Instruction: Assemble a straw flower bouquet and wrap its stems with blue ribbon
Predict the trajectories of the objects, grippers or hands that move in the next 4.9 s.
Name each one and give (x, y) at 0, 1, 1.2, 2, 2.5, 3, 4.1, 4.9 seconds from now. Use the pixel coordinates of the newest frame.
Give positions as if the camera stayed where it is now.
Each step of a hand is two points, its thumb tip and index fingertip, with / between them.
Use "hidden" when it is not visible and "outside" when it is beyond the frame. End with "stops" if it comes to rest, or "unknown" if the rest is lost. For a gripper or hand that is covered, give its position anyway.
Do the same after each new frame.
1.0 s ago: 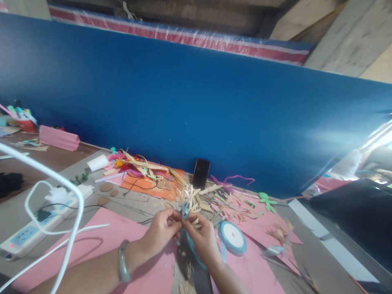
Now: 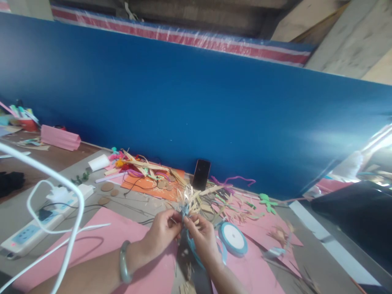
straw flower bouquet: (186, 207) (184, 208) (185, 207) (185, 207) (184, 207) (173, 196) (174, 198) (195, 220)
loose blue ribbon: (195, 252) (195, 252) (195, 252) (195, 252) (193, 248) (180, 222) (187, 211) (187, 228)
left hand: (186, 222)/(181, 224) (186, 221)/(181, 221) (186, 221)/(182, 221) (186, 223)/(181, 223) (188, 223)/(181, 221) (177, 204)/(174, 205) (182, 212)/(181, 216) (197, 249)/(192, 255)
right hand: (185, 216)/(189, 229) (187, 216)/(188, 227) (185, 218)/(188, 226) (186, 219)/(190, 224) (185, 220)/(190, 221) (180, 225)/(182, 225) (182, 219)/(182, 228) (195, 221)/(194, 227)

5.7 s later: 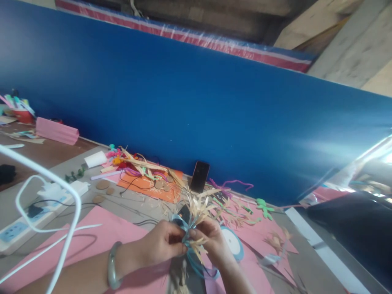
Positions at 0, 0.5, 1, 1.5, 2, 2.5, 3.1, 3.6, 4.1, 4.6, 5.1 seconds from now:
left hand: (193, 247)/(197, 249) (185, 235)/(181, 248) (190, 234)/(188, 239) (189, 232)/(184, 247) (189, 233)/(177, 252) (190, 234)/(178, 250) (189, 232)/(176, 245) (190, 231)/(174, 245) (190, 234)/(175, 247) (190, 238)/(178, 250) (188, 233)/(176, 246)

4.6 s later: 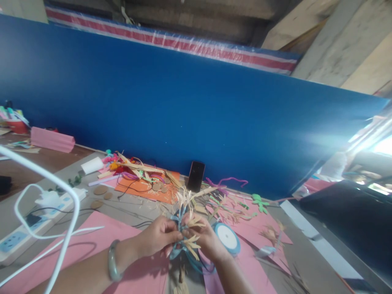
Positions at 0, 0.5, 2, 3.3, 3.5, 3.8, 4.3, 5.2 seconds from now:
straw flower bouquet: (185, 220) (185, 220) (183, 218) (182, 217) (181, 216) (180, 215) (179, 214) (181, 218)
left hand: (186, 234)/(176, 248) (185, 231)/(173, 244) (186, 227)/(175, 244) (184, 226)/(176, 241) (184, 225)/(176, 239) (184, 224)/(177, 238) (181, 222)/(174, 237) (184, 227)/(176, 242)
right hand: (184, 232)/(185, 225) (181, 230)/(181, 229) (181, 223)/(183, 227) (179, 223)/(183, 227) (180, 225)/(183, 224) (180, 226)/(182, 226) (179, 222)/(181, 222) (182, 225)/(182, 230)

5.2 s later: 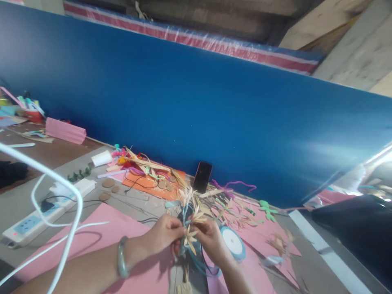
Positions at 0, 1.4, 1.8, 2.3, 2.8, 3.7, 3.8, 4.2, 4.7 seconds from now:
straw flower bouquet: (188, 218) (190, 217) (193, 214) (193, 214) (193, 214) (188, 208) (187, 205) (183, 205) (183, 203)
loose blue ribbon: (199, 261) (198, 263) (196, 257) (196, 257) (196, 255) (198, 252) stops
left hand: (191, 228)/(181, 242) (190, 226)/(183, 238) (190, 226)/(190, 231) (188, 222)/(186, 232) (189, 220)/(183, 230) (187, 220)/(182, 225) (185, 217)/(180, 222) (182, 214)/(175, 219) (180, 215)/(174, 218)
right hand: (189, 226)/(188, 230) (184, 223)/(185, 227) (187, 220)/(187, 230) (188, 221)/(189, 232) (191, 221)/(191, 220) (201, 215)/(202, 201) (212, 208)/(213, 195) (264, 209)/(263, 201) outside/(308, 293)

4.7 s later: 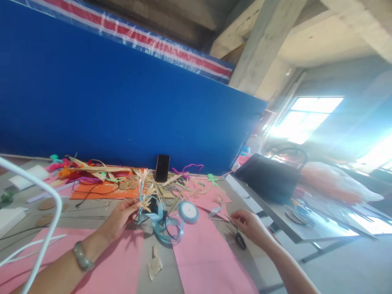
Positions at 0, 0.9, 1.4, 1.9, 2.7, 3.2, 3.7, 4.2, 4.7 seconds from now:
straw flower bouquet: (144, 194) (136, 187) (140, 190) (141, 190) (142, 192) (143, 192) (142, 191) (142, 190) (145, 193)
left hand: (142, 204)/(138, 209) (135, 196)/(132, 201) (140, 198)/(136, 206) (139, 197)/(135, 204) (141, 200)/(138, 206) (142, 200)/(137, 206) (141, 199)/(138, 205) (141, 200)/(138, 206) (143, 201)/(139, 207)
right hand: (235, 217)/(232, 220) (197, 219)/(193, 221) (180, 207)/(179, 210) (168, 193)/(170, 195) (183, 190)/(189, 198) (177, 192)/(181, 199) (177, 192)/(178, 198) (177, 193)/(178, 197) (182, 191)/(179, 194)

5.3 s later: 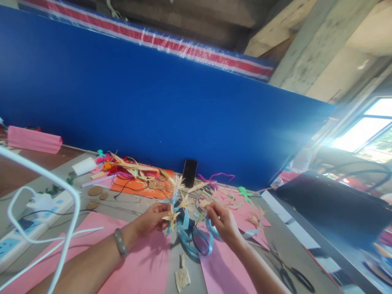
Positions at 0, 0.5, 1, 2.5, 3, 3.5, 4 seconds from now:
straw flower bouquet: (175, 200) (173, 203) (166, 190) (168, 191) (167, 187) (175, 198) (171, 200)
loose blue ribbon: (190, 236) (190, 236) (190, 234) (194, 226) (187, 235) (178, 236) (179, 236)
black hot glue gun: (185, 219) (185, 219) (185, 219) (208, 200) (230, 202) (201, 199) (203, 199)
left hand: (175, 214)/(172, 219) (176, 217)/(171, 221) (169, 206)/(165, 210) (169, 205)/(165, 204) (169, 202)/(162, 210) (176, 208)/(172, 215) (175, 212)/(172, 215)
right hand: (208, 206)/(209, 217) (215, 224)/(214, 236) (251, 223)/(245, 236) (214, 209)/(208, 199) (216, 205)/(219, 202) (179, 205)/(183, 207) (180, 205)/(185, 207)

